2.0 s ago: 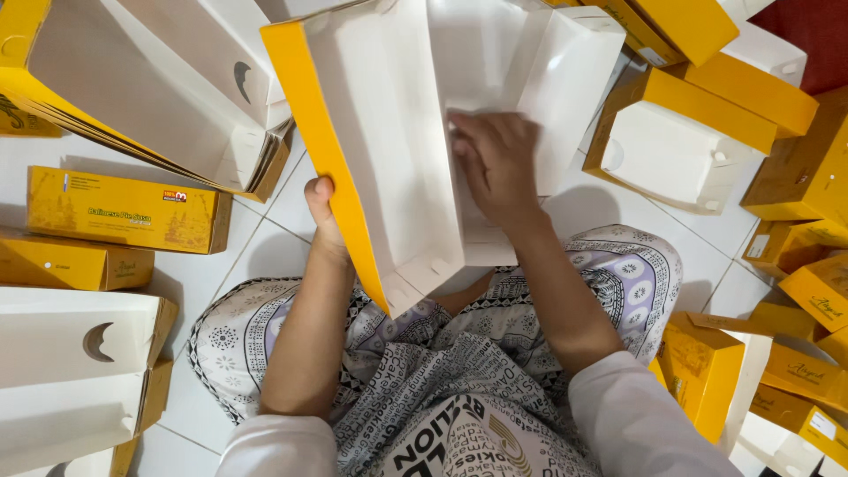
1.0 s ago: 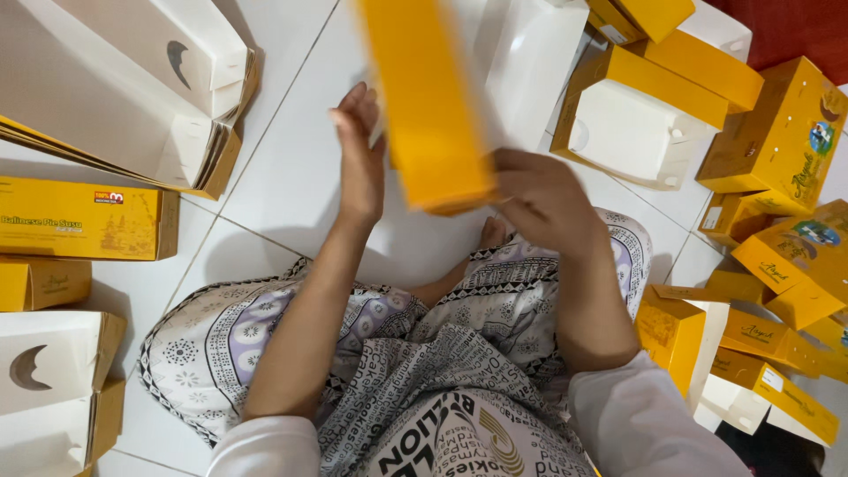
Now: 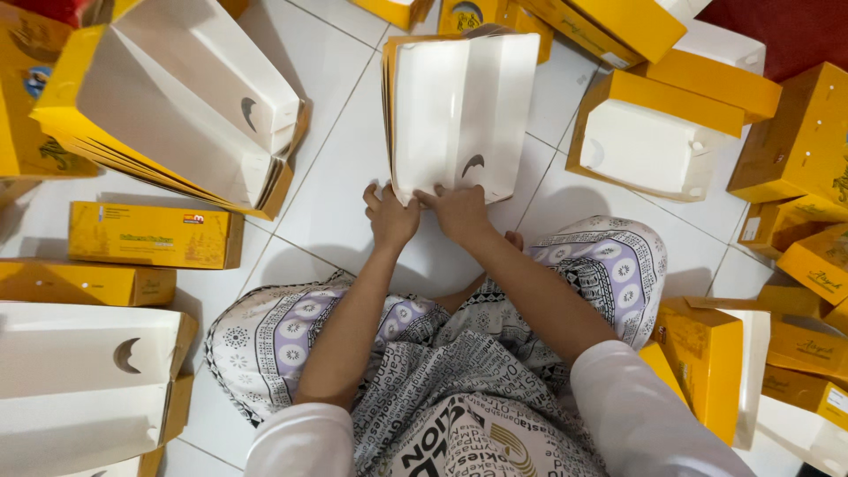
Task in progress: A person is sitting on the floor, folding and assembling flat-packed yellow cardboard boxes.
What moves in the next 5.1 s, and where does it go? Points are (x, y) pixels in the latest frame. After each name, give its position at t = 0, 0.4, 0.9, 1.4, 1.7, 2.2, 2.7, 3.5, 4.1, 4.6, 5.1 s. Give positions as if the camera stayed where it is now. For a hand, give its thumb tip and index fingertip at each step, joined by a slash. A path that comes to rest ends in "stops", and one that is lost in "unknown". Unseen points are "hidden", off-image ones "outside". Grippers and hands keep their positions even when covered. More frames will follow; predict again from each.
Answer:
open yellow box with white interior: (464, 117) (399, 109) (389, 112) (387, 120) (387, 122) (387, 122) hidden hidden hidden hidden hidden
small stack of nested yellow boxes: (453, 119) (389, 111) (375, 112) (372, 129) (367, 152) (367, 152) (367, 152) (367, 152) (397, 143) (469, 124) (523, 115)
yellow box with printed lid: (477, 16) (477, 16) (477, 16) (477, 16) (477, 16) outside (415, 127) (373, 173) (384, 132) (465, 134) hidden
half-open yellow box with crescent cutout: (623, 24) (623, 24) (623, 24) (623, 24) (623, 24) outside outside stops
left hand: (418, 208)/(391, 195) (383, 199)/(337, 173) (382, 204)/(324, 169) (438, 193)/(459, 175) (451, 190)/(469, 179) (438, 174)/(451, 157) (384, 202)/(383, 165) (332, 178)/(370, 167) (364, 209)/(344, 178) (392, 207)/(365, 188) (284, 176)/(275, 231)
right hand: (445, 216)/(415, 200) (412, 207)/(399, 201) (398, 224)/(392, 221) (479, 87)/(474, 57) (477, 39)/(479, 17) (528, 59)/(532, 35) (467, 231)/(487, 192) (459, 351)/(440, 210) (409, 144)/(403, 146) (429, 228)/(409, 202) (428, 209)/(438, 184)

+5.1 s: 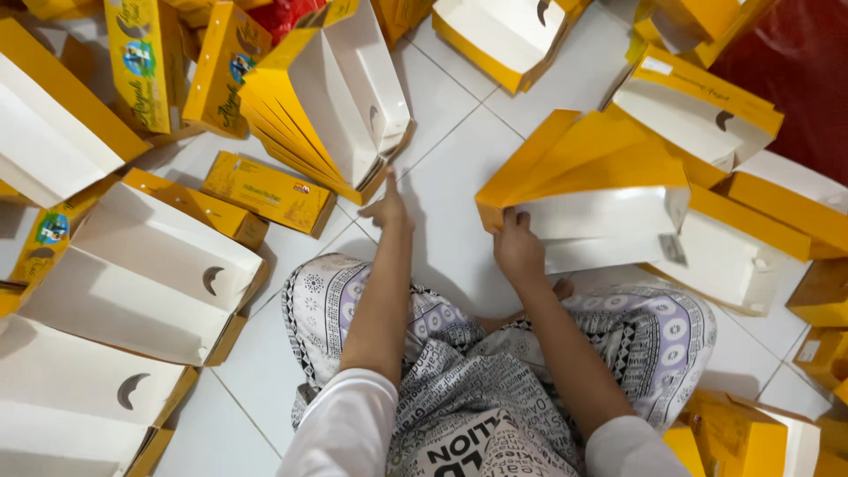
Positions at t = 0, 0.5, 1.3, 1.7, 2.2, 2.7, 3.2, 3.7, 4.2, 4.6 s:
small stack of nested yellow boxes: (594, 192) (621, 161) (560, 163) (551, 164) (547, 111) (507, 124) (498, 112) (457, 93) (390, 111) (385, 85)
thick stack of nested yellow boxes: (329, 103) (335, 98) (445, 133) (434, 138) (440, 174) (412, 180) (392, 178) (355, 182) (344, 200) (335, 186)
left hand: (392, 174)/(363, 220) (357, 178)/(331, 192) (465, 222)/(437, 185) (477, 223)/(443, 201) (451, 120)/(458, 68) (487, 157)/(491, 139) (483, 180)/(462, 145) (460, 232)/(440, 180) (437, 269)/(417, 200) (408, 195)/(389, 148)
right hand: (497, 235)/(511, 218) (511, 206)/(526, 197) (482, 212)/(487, 195) (442, 274)/(474, 216) (513, 263)/(522, 199) (479, 252)/(495, 190) (469, 256)/(481, 203) (441, 271)/(437, 215) (425, 285)/(409, 215) (382, 225)/(373, 155)

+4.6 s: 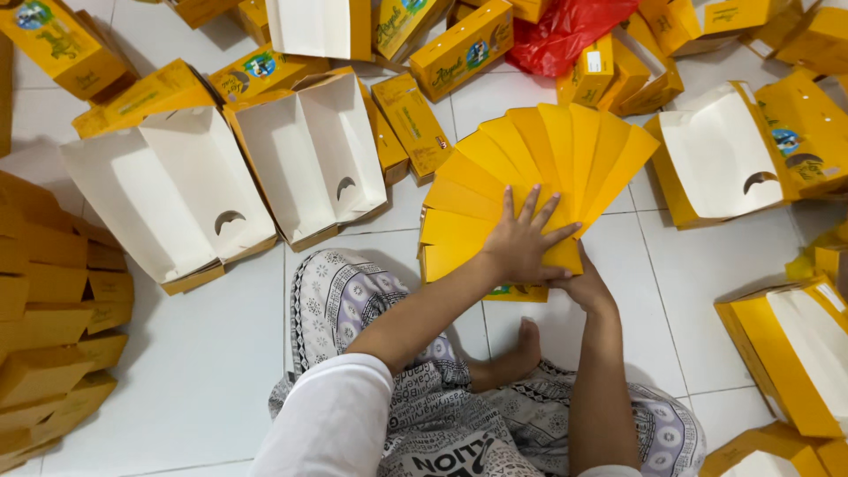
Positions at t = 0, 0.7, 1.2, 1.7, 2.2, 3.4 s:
small stack of nested yellow boxes: (583, 159) (547, 161) (591, 155) stops
thick stack of nested yellow boxes: (480, 205) (477, 214) (494, 219) stops
stack of nested open yellow boxes: (311, 156) (311, 156) (311, 156) (302, 75) outside (791, 231)
left hand: (572, 283)/(579, 235) (538, 232)/(543, 214) (271, 238)/(273, 277) (302, 187)/(267, 186) (835, 409)/outside (688, 246)/(697, 223)
right hand: (533, 288)/(559, 228) (512, 276)/(558, 221) (472, 243)/(484, 222) (441, 281)/(437, 258) (782, 300)/(827, 302) (703, 376)/(693, 311)

